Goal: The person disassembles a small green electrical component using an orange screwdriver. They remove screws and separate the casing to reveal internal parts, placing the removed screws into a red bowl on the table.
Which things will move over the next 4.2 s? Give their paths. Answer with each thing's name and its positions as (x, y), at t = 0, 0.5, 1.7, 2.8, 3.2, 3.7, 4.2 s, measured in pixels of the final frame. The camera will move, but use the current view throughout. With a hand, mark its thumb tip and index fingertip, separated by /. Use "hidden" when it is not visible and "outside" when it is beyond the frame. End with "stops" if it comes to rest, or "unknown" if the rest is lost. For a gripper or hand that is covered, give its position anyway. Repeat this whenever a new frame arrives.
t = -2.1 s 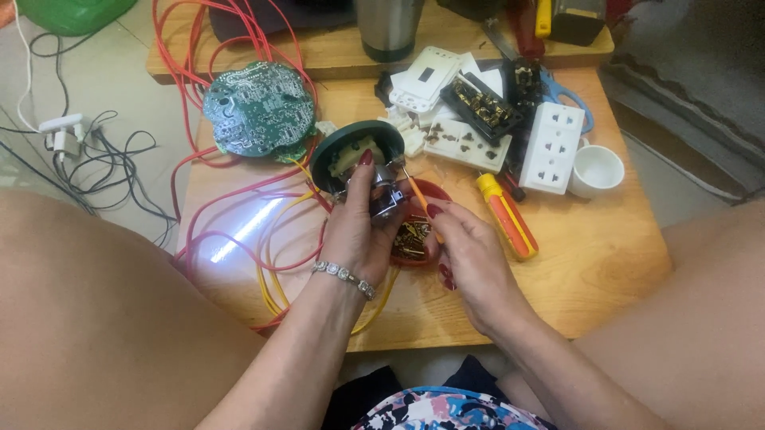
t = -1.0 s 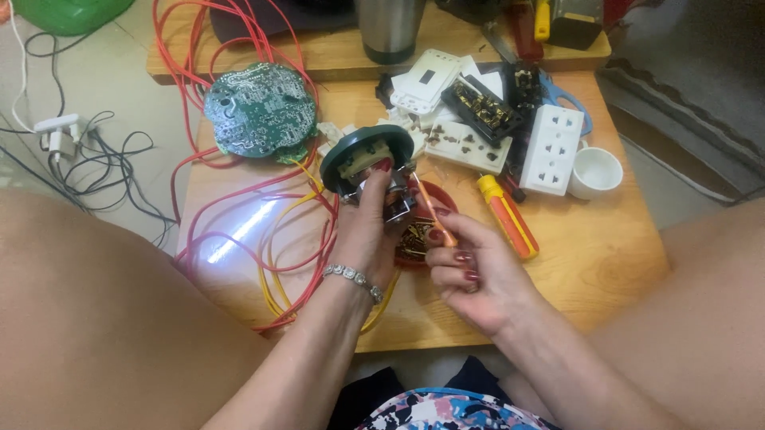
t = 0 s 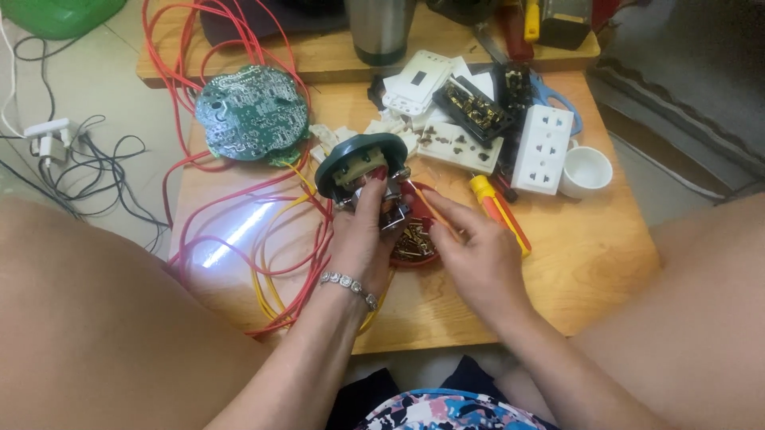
orange screwdriver: (435, 214) (430, 214) (429, 229) (439, 238) (435, 221) (436, 217) (437, 214)
right hand: (433, 230)/(423, 197) (431, 232)/(424, 197) (437, 228)/(434, 221) (448, 234)/(426, 214) (439, 242)/(430, 207) (439, 239)/(435, 208) (443, 232)/(432, 200)

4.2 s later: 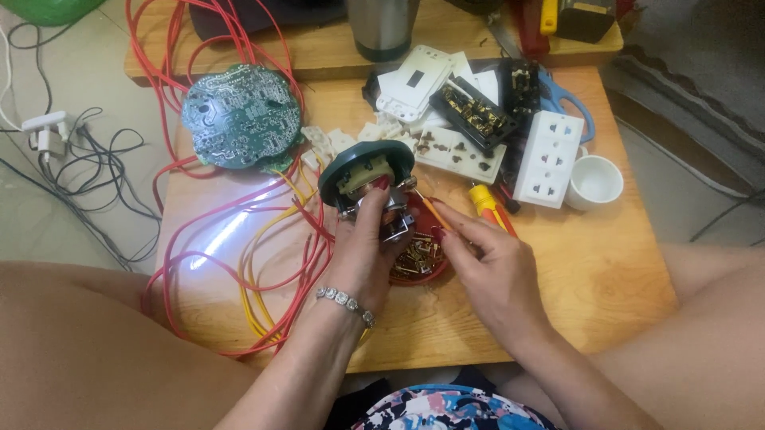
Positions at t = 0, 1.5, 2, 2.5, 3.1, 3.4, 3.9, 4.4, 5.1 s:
orange screwdriver: (440, 221) (440, 241) (433, 227) (442, 244) (438, 228) (443, 247) (442, 231) (440, 222) (496, 193)
round dark green casing: (366, 164) (365, 164) (365, 164) (366, 163) (367, 162) (368, 161) (368, 163) (369, 161) (400, 168)
small metal motor with cream plastic end: (379, 203) (378, 203) (377, 204) (379, 204) (379, 202) (380, 201) (380, 204) (381, 203) (398, 212)
left hand: (382, 191)/(393, 187) (381, 190)/(392, 189) (381, 192)/(384, 190) (388, 184)/(385, 192) (386, 182)/(385, 192) (389, 181)/(388, 193) (388, 182)/(386, 195) (388, 186)/(386, 197) (423, 203)/(399, 199)
right hand: (446, 241)/(435, 206) (445, 241)/(424, 215) (440, 238)/(426, 218) (434, 232)/(420, 225) (435, 250)/(436, 221) (442, 239)/(425, 225) (447, 234)/(433, 238) (450, 241)/(439, 241) (460, 193)/(470, 175)

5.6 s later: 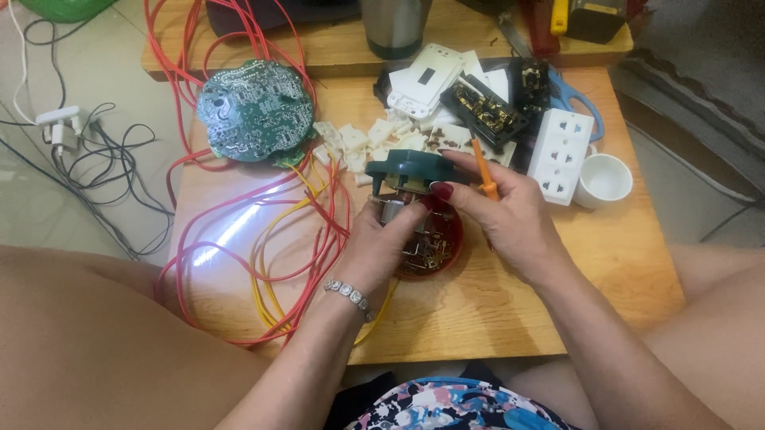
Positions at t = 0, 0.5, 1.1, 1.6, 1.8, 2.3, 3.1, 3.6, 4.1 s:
orange screwdriver: (485, 176) (470, 197) (448, 228) (446, 229) (446, 229) (449, 251) (445, 233) stops
round dark green casing: (415, 170) (380, 155) stops
small metal motor with cream plastic end: (404, 213) (386, 200) stops
left hand: (443, 207)/(420, 207) (403, 187)/(389, 187) (386, 182)/(396, 181) (388, 186)/(402, 186) (390, 186)/(402, 183) (391, 184)/(399, 180) (392, 186)/(401, 181) stops
right hand: (440, 191)/(446, 160) (474, 217)/(463, 195) (455, 250)/(437, 226) (456, 251)/(434, 228) (457, 250)/(436, 226) (447, 248)/(435, 214) (445, 248)/(434, 222) (448, 249)/(439, 213) (450, 251)/(437, 225)

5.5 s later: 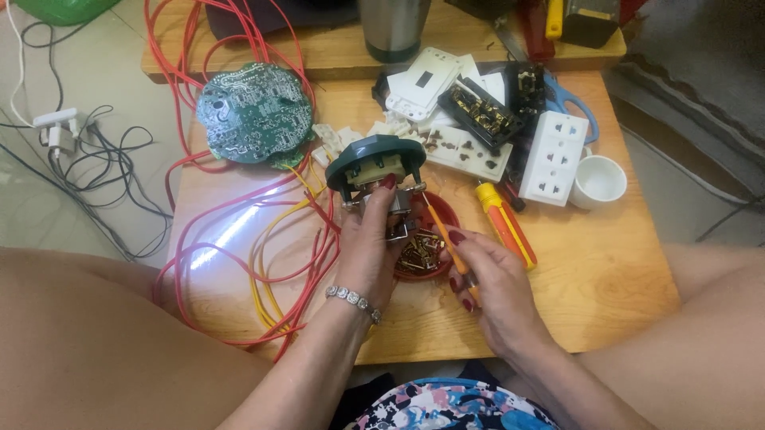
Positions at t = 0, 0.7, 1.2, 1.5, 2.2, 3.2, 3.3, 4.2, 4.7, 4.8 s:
orange screwdriver: (449, 244) (440, 229) (440, 229) (442, 229) (440, 234) (466, 194) (465, 194) (466, 204) (467, 170) (468, 170)
round dark green casing: (374, 156) (375, 154) (376, 155) (377, 154) (380, 156) (390, 160) (389, 158) (382, 161) (395, 165) (396, 162)
small metal motor with cream plastic end: (382, 199) (382, 199) (383, 200) (384, 200) (385, 202) (393, 204) (392, 204) (387, 206) (394, 210) (393, 209)
left hand: (390, 186)/(395, 184) (390, 189)/(390, 184) (392, 186)/(393, 186) (391, 189)/(393, 187) (394, 189)/(392, 184) (417, 194)/(394, 189) (415, 197)/(393, 190) (410, 193)/(391, 192) (420, 193)/(401, 193) (414, 193)/(403, 194)
right hand: (463, 245)/(443, 230) (449, 251)/(434, 231) (451, 250)/(438, 230) (446, 248)/(433, 235) (440, 257)/(434, 238) (442, 210)/(441, 195) (439, 209)/(438, 196) (438, 221)/(441, 215) (436, 181)/(436, 152) (438, 180)/(437, 155)

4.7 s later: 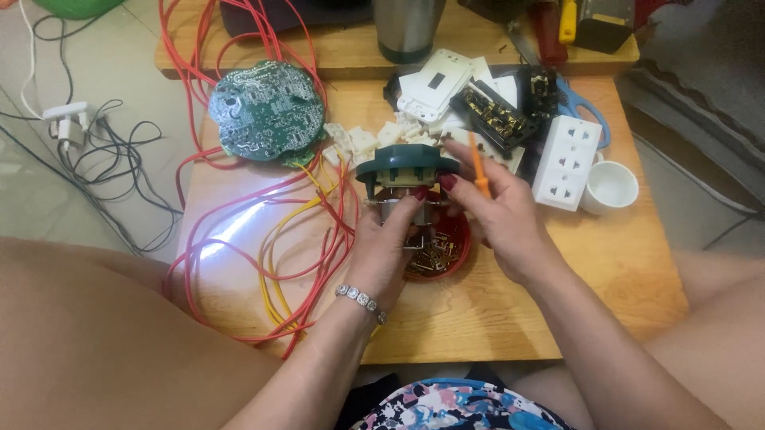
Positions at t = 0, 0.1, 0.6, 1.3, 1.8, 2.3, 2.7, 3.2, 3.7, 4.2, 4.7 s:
orange screwdriver: (479, 170) (480, 170) (498, 157) (510, 130) (433, 92) (421, 96) (452, 127) (461, 176) (451, 179) (479, 178) (468, 195)
round dark green casing: (408, 162) (408, 160) (424, 152) (440, 123) (382, 90) (371, 89) stops
small metal motor with cream plastic end: (404, 208) (403, 207) (418, 208) (381, 194) (381, 189) (383, 186) (378, 187) (390, 194) (396, 200) (391, 196) (382, 191)
left hand: (432, 192)/(411, 191) (425, 191)/(413, 193) (439, 206)/(420, 193) (393, 179)/(392, 179) (390, 171)/(389, 183) (396, 163)/(396, 185) (393, 167)/(396, 182) (412, 172)/(387, 185) (421, 181)/(383, 185) (411, 172)/(377, 180) (390, 179)/(371, 172)
right hand: (448, 180)/(448, 151) (449, 179)/(448, 154) (469, 165)/(459, 163) (485, 137)/(475, 148) (414, 111)/(416, 111) (401, 123)/(400, 121) (430, 147)/(424, 151) (434, 183)/(436, 195) (431, 187)/(434, 208) (446, 190)/(451, 196) (450, 213)/(453, 204)

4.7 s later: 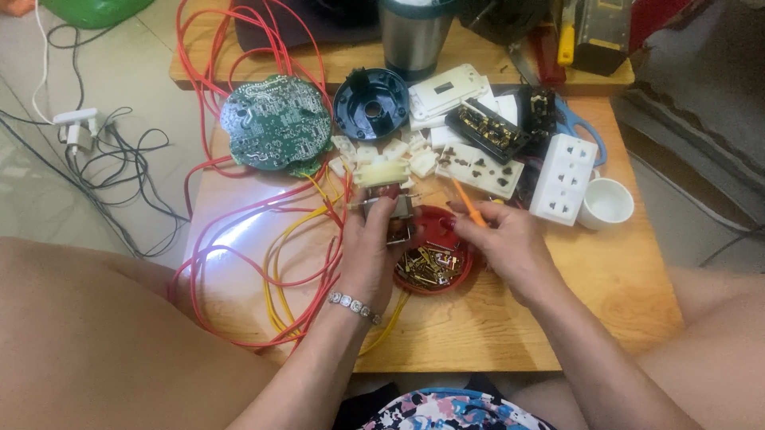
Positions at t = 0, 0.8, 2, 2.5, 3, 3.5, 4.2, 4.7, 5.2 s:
orange screwdriver: (470, 207) (464, 216) (468, 221) (456, 226) (474, 175) (463, 195) (456, 209) (443, 203) (429, 200)
small metal motor with cream plastic end: (386, 202) (377, 191) (388, 188) (390, 193) (399, 197) (394, 204) (389, 200) (369, 187) (387, 187)
left hand: (395, 191)/(375, 183) (363, 175)/(369, 160) (381, 183)/(387, 175) (387, 181)/(387, 176) (429, 202)/(382, 170) (402, 174)/(382, 166) (371, 167)/(371, 171) (335, 168)/(377, 173) (343, 165)/(403, 176)
right hand: (452, 224)/(454, 215) (467, 239)/(459, 224) (476, 247)/(464, 202) (464, 244)/(458, 235) (456, 184)/(443, 204) (430, 207)/(437, 220) (439, 226)/(443, 216) (446, 230)/(437, 212) (414, 210)/(419, 209)

